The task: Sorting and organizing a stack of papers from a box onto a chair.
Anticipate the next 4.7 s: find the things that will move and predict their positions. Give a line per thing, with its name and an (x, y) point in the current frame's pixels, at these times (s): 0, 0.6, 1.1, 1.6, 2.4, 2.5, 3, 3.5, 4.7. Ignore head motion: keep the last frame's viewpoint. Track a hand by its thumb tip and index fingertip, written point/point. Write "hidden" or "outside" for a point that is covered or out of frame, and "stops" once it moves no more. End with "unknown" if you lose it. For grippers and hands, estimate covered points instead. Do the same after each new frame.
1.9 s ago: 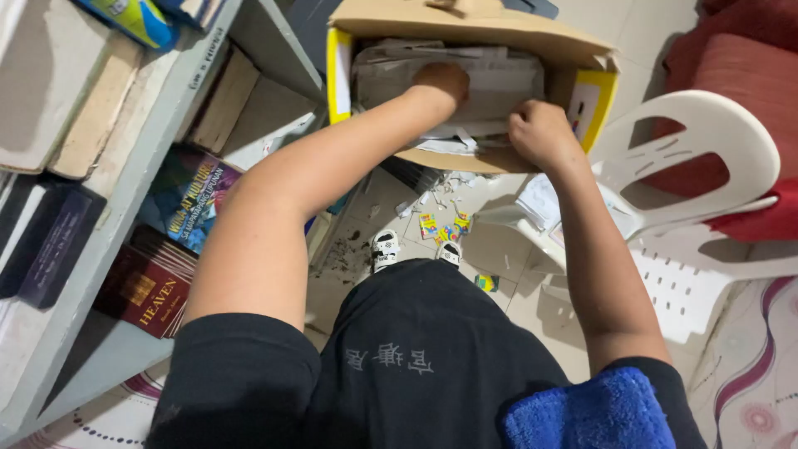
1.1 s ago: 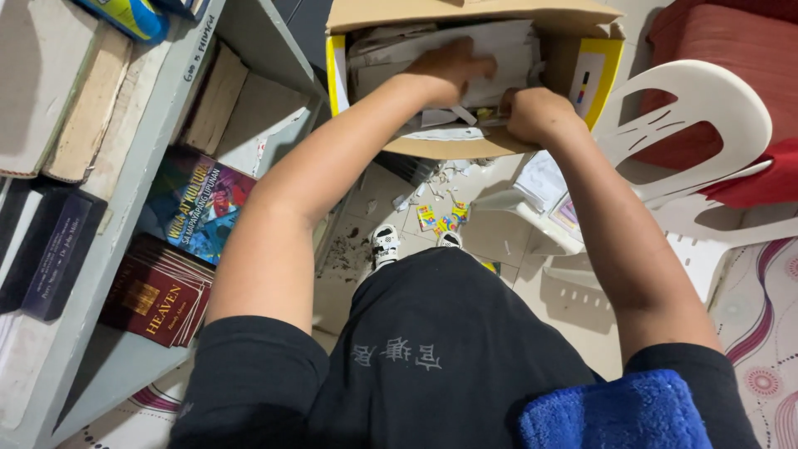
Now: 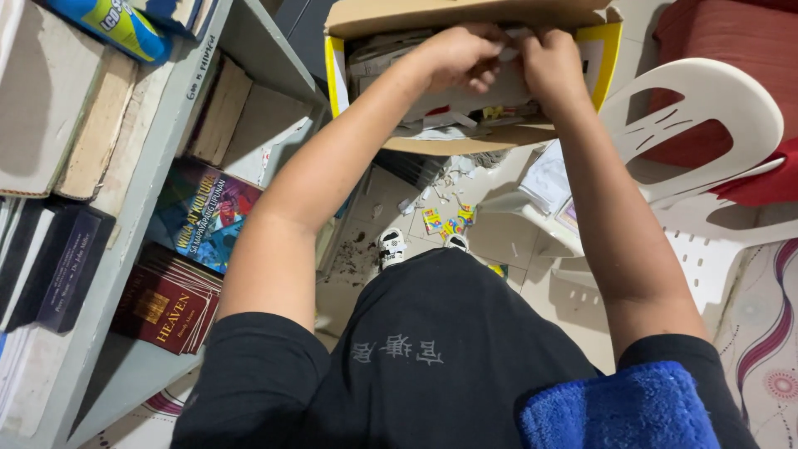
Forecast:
stack of folded white papers: (468, 94) (468, 94) (468, 94) (468, 94) (468, 94) (468, 94) (468, 94) (468, 94) (454, 34)
small orange eraser: hidden (519, 22) outside hidden hidden hidden hidden (565, 215) (565, 215)
small yellow eraser: (495, 61) (534, 29) outside (562, 138) (569, 226) (569, 233) hidden hidden hidden
left hand: (498, 44)/(511, 42) (509, 32)/outside outside (692, 82)/(679, 84) (584, 186)/(577, 197) (579, 188)/(574, 198) (581, 203)/(580, 212) (637, 182)/(643, 165) (412, 106)/(431, 50)
right hand: (525, 36)/(526, 38) (541, 10)/outside outside (713, 87)/(719, 83) (589, 224)/(599, 222) (586, 226)/(593, 222) (580, 221)/(588, 215) (642, 174)/(642, 165) (506, 86)/(493, 41)

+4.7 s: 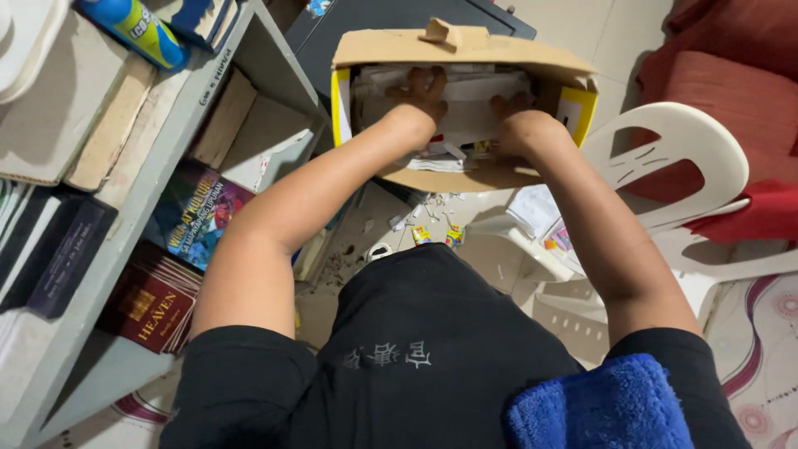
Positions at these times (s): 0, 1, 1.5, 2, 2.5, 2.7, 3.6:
stack of folded white papers: (468, 110) (472, 110) (471, 120) (457, 97) (477, 84) (474, 76) (482, 77)
left hand: (423, 155)/(444, 109) (452, 85)/(454, 64) (433, 114)/(453, 88) (412, 119)/(414, 81) (422, 98)/(423, 83) (433, 67)/(431, 57) (452, 61)/(475, 32)
right hand: (507, 148)/(498, 107) (502, 107)/(493, 86) (506, 119)/(497, 96) (503, 122)/(502, 106) (517, 79)/(513, 64) (509, 100)/(508, 62) (513, 82)/(512, 81)

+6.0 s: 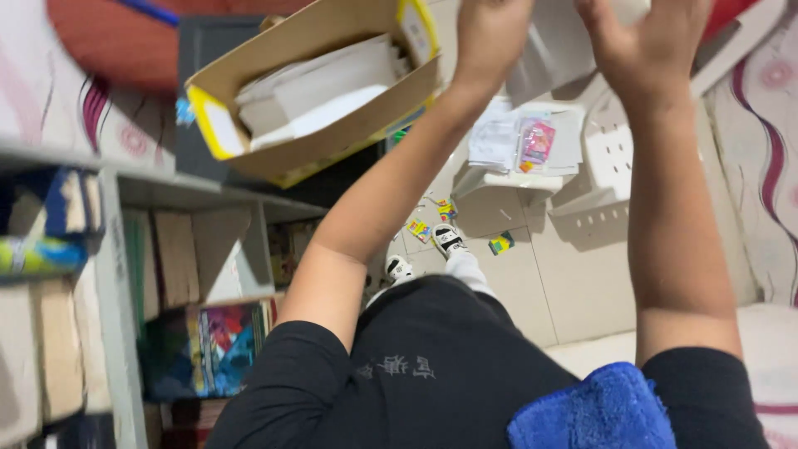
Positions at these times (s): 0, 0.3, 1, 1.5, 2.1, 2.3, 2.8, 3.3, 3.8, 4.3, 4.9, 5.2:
stack of folded white papers: (555, 47) (597, 35) (529, 97) (505, 105) (528, 97) (528, 97) hidden hidden hidden hidden hidden hidden
bundle of printed papers: (318, 94) (318, 94) (318, 94) (318, 94) (318, 94) (318, 94) (318, 94) (324, 50) (331, 81) (334, 67) (336, 72) (336, 51)
left hand: (545, 9)/outside (562, 56)/(561, 24) (500, 91)/(505, 93) (480, 105)/(489, 99) (506, 117)/(515, 87) (513, 109)/(530, 73) outside (331, 92)/(314, 63) (294, 101)/(291, 96) (327, 121)/(310, 90) (310, 124)/(310, 117) (303, 61)/(284, 50)
right hand: (583, 10)/outside (583, 69)/(641, 24) (553, 102)/(549, 98) (526, 109)/(520, 100) (528, 127)/(542, 90) (540, 116)/(556, 72) outside (369, 57)/(353, 11) (359, 58)/(348, 33) (389, 86)/(382, 41) (395, 76)/(361, 71) (385, 27)/(366, 26)

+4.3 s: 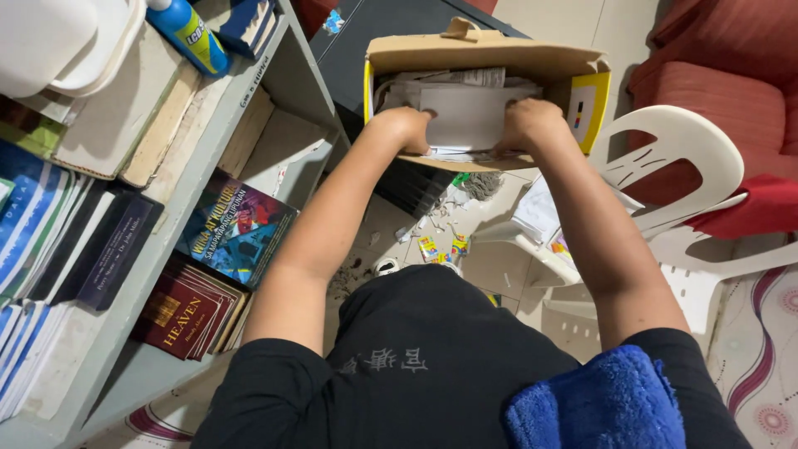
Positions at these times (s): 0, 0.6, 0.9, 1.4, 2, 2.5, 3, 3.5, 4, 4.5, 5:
yellow cardboard box: (484, 100) (484, 100) (484, 100) (484, 100) (484, 100) (484, 100) (484, 100) (459, 79) (453, 127) (461, 132) (474, 117)
bundle of printed papers: (466, 120) (464, 123) (481, 111) (531, 40) (524, 40) (527, 38) (552, 62) (583, 82) (577, 72) (587, 66) (622, 81)
folded white sheet with pictures: hidden hidden hidden hidden hidden hidden hidden (613, 63) (604, 48) (616, 34) (663, 60)
left hand: (427, 153)/(429, 120) (411, 145)/(413, 139) (447, 100)/(437, 82) (423, 17)/outside outside outside outside (451, 121)/(453, 120) (499, 151)/(497, 151) (419, 125)/(395, 81) (433, 133)/(411, 76)
right hand: (495, 159)/(512, 122) (503, 155)/(478, 132) (523, 116)/(507, 105) (564, 50)/(555, 38) (549, 31)/(541, 37) (553, 32)/outside (588, 51)/(627, 8) (595, 105)/(594, 82) (589, 90)/(593, 63) (598, 83)/(594, 61) (626, 107)/(613, 91)

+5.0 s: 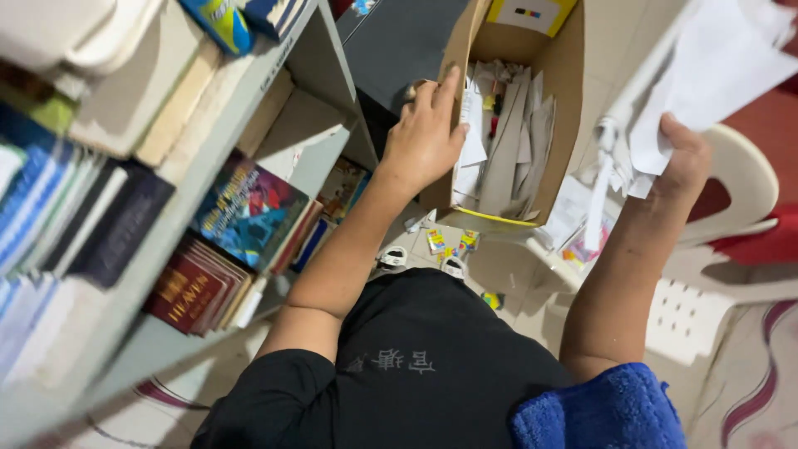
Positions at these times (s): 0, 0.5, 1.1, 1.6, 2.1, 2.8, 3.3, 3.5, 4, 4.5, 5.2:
yellow cardboard box: (509, 118) (480, 97) (473, 90) (470, 131) (478, 140) (482, 88) (472, 80) (451, 62) stops
bundle of printed papers: (667, 94) (643, 184) (666, 147) (629, 124) (630, 137) (645, 86) (637, 80) (627, 117) (608, 144) (635, 186) (647, 221)
folded white sheet with pictures: (711, 75) (671, 189) (708, 145) (692, 107) (687, 123) (700, 70) (684, 79) (648, 110) (714, 185) (671, 242) (741, 296)
left hand: (462, 130)/(446, 69) (437, 64)/(478, 25) (492, 70)/(484, 36) (480, 212)/(496, 198) (486, 218)/(495, 211) (475, 160)/(503, 150) (508, 117)/(531, 85) (558, 113)/(566, 99) (576, 138)/(584, 133) (597, 175)/(604, 145) (597, 204)/(600, 193)
right hand: (664, 121)/(652, 102) (639, 205)/(625, 196) (656, 185)/(650, 164) (632, 156)/(618, 139) (629, 168)/(616, 148) (641, 112)/(619, 90) (641, 123)/(646, 94) (631, 151)/(642, 119) (675, 213)/(673, 185) (657, 233)/(660, 212) (694, 255)/(694, 233)

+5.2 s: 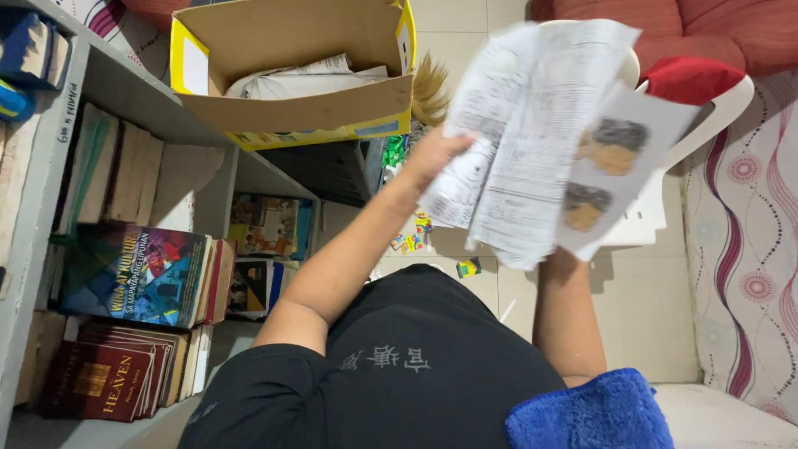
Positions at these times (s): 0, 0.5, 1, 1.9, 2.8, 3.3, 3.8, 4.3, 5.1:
bundle of printed papers: (524, 137) (522, 124) (491, 121) (511, 137) (495, 173) (517, 178) (547, 149) (544, 145) (533, 141)
folded white sheet with pictures: (623, 168) (590, 112) (504, 153) (521, 144) (498, 166) (524, 179) (557, 192) (553, 184) (490, 172)
left hand: (478, 142)/(481, 130) (465, 129)/(473, 102) (470, 123)/(496, 113) (498, 150)/(501, 132) (487, 179)/(488, 163) (509, 182)/(510, 172) (529, 138)/(542, 139) (539, 133)/(548, 120) (492, 170)/(492, 157)
right hand: (569, 150)/(565, 130) (572, 143)/(573, 123) (508, 146)/(494, 130) (535, 154)/(544, 150) (502, 207)/(513, 197) (525, 210)/(521, 208) (541, 215)/(540, 210) (543, 207)/(540, 205) (491, 192)/(505, 189)

